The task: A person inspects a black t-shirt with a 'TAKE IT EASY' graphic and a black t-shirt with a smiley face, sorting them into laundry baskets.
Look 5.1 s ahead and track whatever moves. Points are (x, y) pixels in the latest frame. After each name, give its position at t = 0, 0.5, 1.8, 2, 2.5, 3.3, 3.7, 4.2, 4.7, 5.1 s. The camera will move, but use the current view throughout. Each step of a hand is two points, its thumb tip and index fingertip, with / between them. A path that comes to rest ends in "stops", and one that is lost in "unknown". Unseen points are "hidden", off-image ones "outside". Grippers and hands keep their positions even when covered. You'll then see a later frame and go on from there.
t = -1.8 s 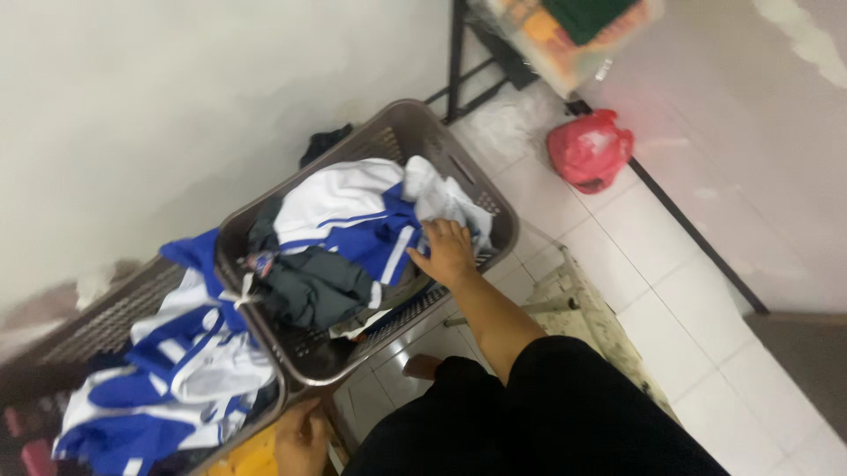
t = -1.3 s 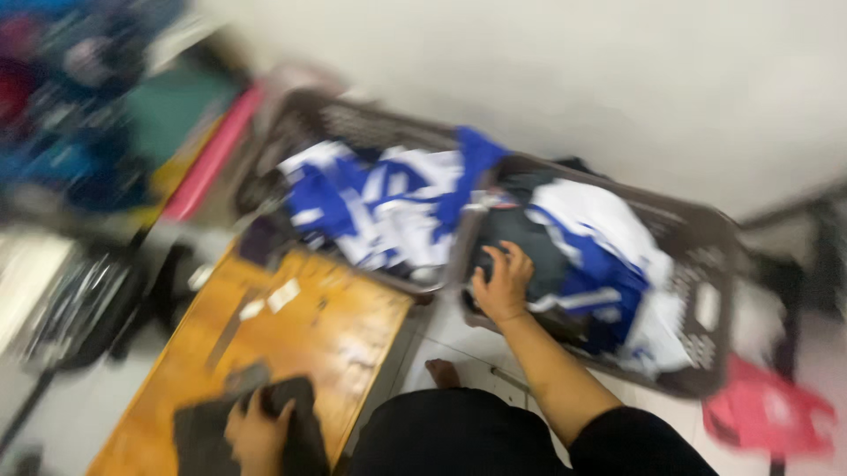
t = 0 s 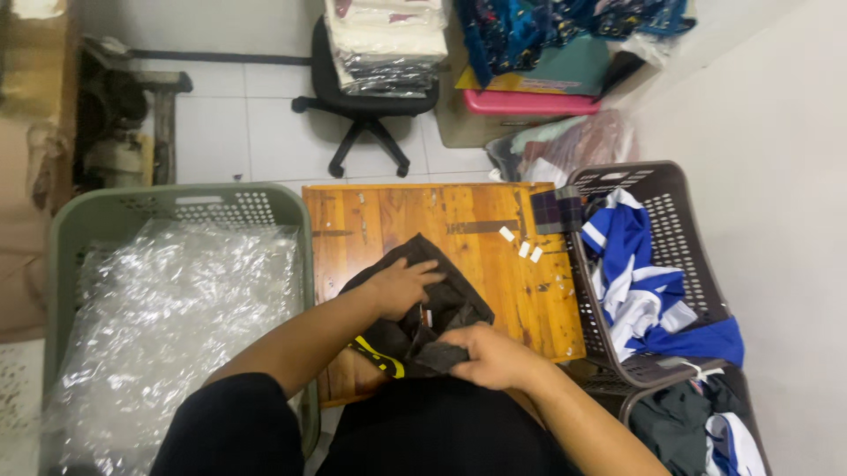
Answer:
black TAKE IT EASY t-shirt: (417, 311) (468, 273) (432, 267) (437, 265) (439, 277) (445, 255) (447, 269) (460, 312) (450, 292) (440, 286)
left hand: (403, 303)/(424, 304) (422, 208)/(427, 197) (366, 352)/(376, 340) (373, 347)/(375, 333) (402, 342)/(384, 340) (288, 240)/(282, 248) (368, 286)/(362, 263) (393, 277)/(387, 284) (375, 258)/(332, 280) (378, 232)/(358, 247)
right hand: (452, 367)/(435, 358) (566, 239)/(567, 231) (523, 327)/(516, 311) (521, 335)/(521, 297) (516, 348)/(537, 319) (583, 245)/(584, 252) (532, 284)/(530, 267) (540, 316)/(533, 315) (515, 289)/(534, 263) (512, 254)/(508, 257)

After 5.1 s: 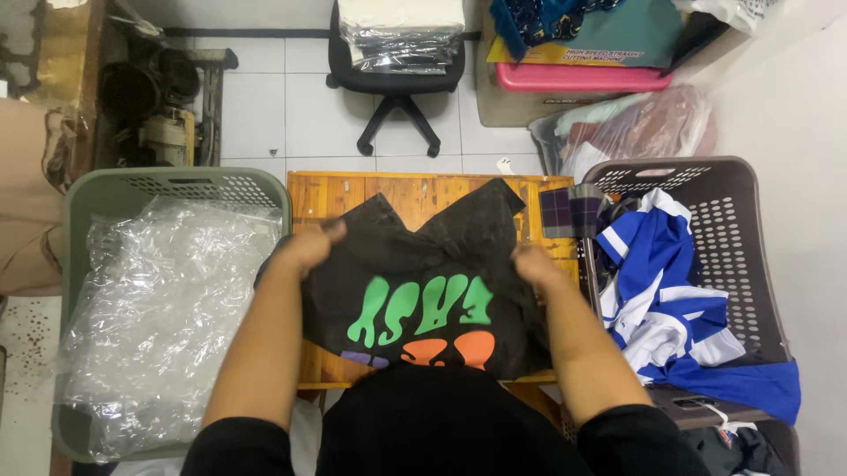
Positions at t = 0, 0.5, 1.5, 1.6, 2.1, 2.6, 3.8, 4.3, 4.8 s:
black TAKE IT EASY t-shirt: (421, 284) (412, 220) (420, 272) (419, 280) (430, 277) (432, 277) (432, 271) stops
left hand: (341, 227)/(329, 239) (364, 260)/(317, 223) (385, 364)/(385, 343) (366, 339)/(371, 322) (367, 346)/(334, 307) (368, 389)/(333, 318) (397, 325)/(386, 297) (407, 380)/(394, 347) (417, 413)/(413, 399)
right hand: (516, 254)/(514, 257) (511, 274)/(548, 243) (486, 379)/(501, 381) (498, 338)/(503, 340) (607, 282)/(604, 285) (595, 279)/(601, 288) (501, 319)/(497, 288) (474, 346)/(468, 318) (461, 341)/(470, 279)

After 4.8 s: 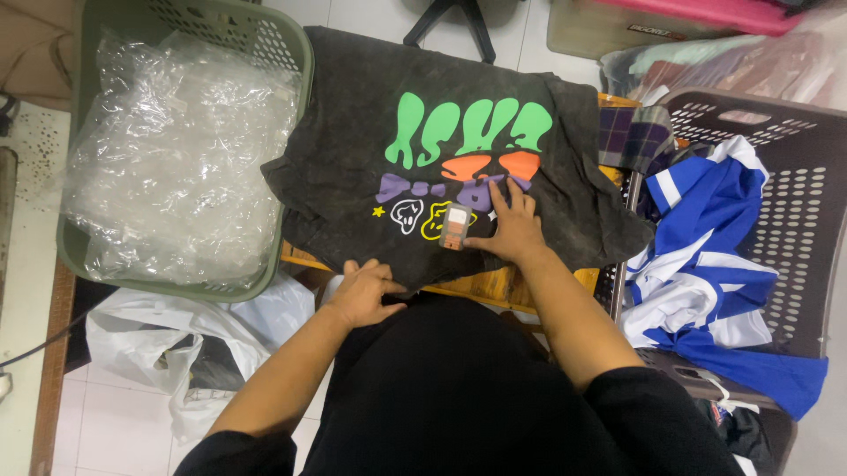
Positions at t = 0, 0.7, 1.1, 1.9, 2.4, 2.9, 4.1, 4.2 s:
left hand: (403, 306)/(402, 293) (383, 278)/(391, 199) (386, 279)/(382, 204) (371, 264)/(369, 253) (376, 276)/(374, 233) (390, 257)/(349, 219) (377, 207)/(379, 189) (391, 191)/(395, 166)
right hand: (465, 246)/(491, 184) (477, 301)/(463, 255) (482, 299)/(494, 277) (487, 284)/(506, 242) (486, 285)/(512, 233) (506, 266)/(548, 214) (469, 274)/(472, 264) (446, 294)/(441, 277)

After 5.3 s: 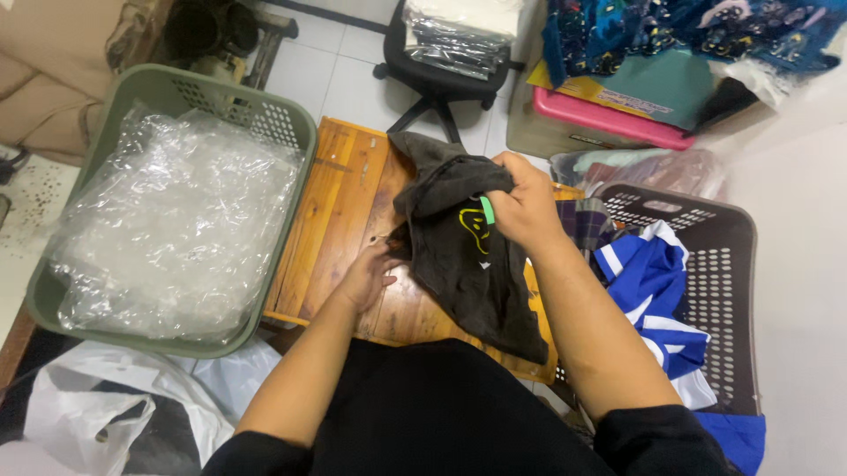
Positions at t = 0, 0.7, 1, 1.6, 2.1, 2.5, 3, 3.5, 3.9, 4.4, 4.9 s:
black TAKE IT EASY t-shirt: (466, 241) (445, 234) (450, 246) (441, 245) (440, 238) (439, 228) (430, 228) (426, 222) (428, 233) (420, 240) (421, 241)
left hand: (386, 246)/(398, 234) (377, 207)/(385, 210) (390, 216)/(392, 218) (389, 95)/(384, 111) (387, 224)/(351, 197) (349, 243)/(341, 247) (319, 226)/(278, 239) (303, 209)/(286, 222) (260, 194)/(259, 195) (277, 225)/(269, 225) (267, 213)/(262, 208)
right hand: (487, 180)/(485, 178) (494, 246)/(514, 228) (487, 339)/(492, 347) (534, 259)/(528, 217) (519, 258)/(558, 242) (506, 260)/(515, 272) (514, 288)/(528, 300) (552, 279)/(572, 288) (599, 273)/(603, 279) (571, 290)/(571, 295) (556, 297)/(566, 307)

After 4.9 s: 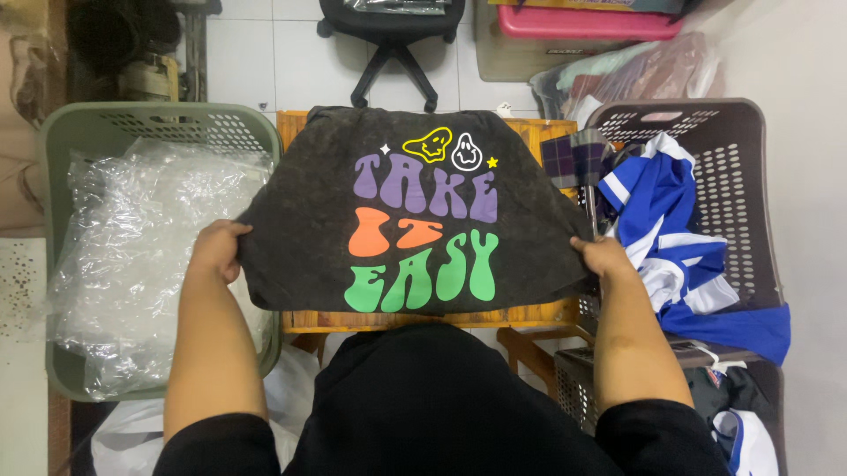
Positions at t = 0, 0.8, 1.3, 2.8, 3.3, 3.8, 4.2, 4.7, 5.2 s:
black TAKE IT EASY t-shirt: (418, 218) (417, 246) (415, 238) (401, 214) (389, 209) (391, 209) (386, 218) (400, 227) (397, 270)
left hand: (252, 234)/(245, 228) (277, 235)/(241, 239) (330, 245)/(328, 213) (365, 210)/(358, 174) (364, 211)/(357, 175) (364, 209)/(358, 174) (341, 164)/(325, 136) (353, 172)/(361, 164) (368, 221)/(368, 204)
right hand: (568, 240)/(579, 245) (564, 266)/(573, 280) (576, 245)/(585, 248) (399, 176)/(408, 145) (407, 143)/(419, 119) (374, 133)/(380, 123) (369, 154)/(369, 156) (384, 153)/(370, 129) (413, 210)/(401, 164)

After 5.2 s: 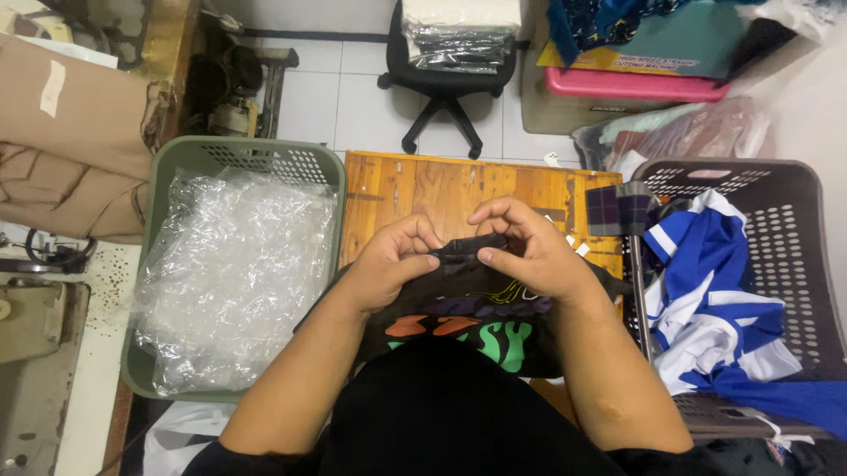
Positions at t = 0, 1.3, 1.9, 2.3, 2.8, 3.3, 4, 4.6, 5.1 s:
small clear plastic film strip: (454, 266) (454, 266) (464, 263) (471, 262) (478, 267) (478, 292) (486, 287) (504, 288) (557, 275)
left hand: (438, 264)/(439, 248) (457, 262)/(455, 225) (466, 288)/(478, 244) (457, 280)/(467, 234) (445, 265)/(448, 222) (459, 283)/(460, 280) (444, 268)/(443, 271) (456, 275)/(455, 277) (425, 256)/(429, 255)
right hand: (481, 257)/(473, 216) (463, 269)/(478, 264) (476, 272)/(483, 273) (480, 265)/(476, 268) (491, 262)/(486, 265) (482, 286)/(484, 289) (501, 285)/(500, 287) (527, 286)/(524, 287) (580, 268)/(559, 255)

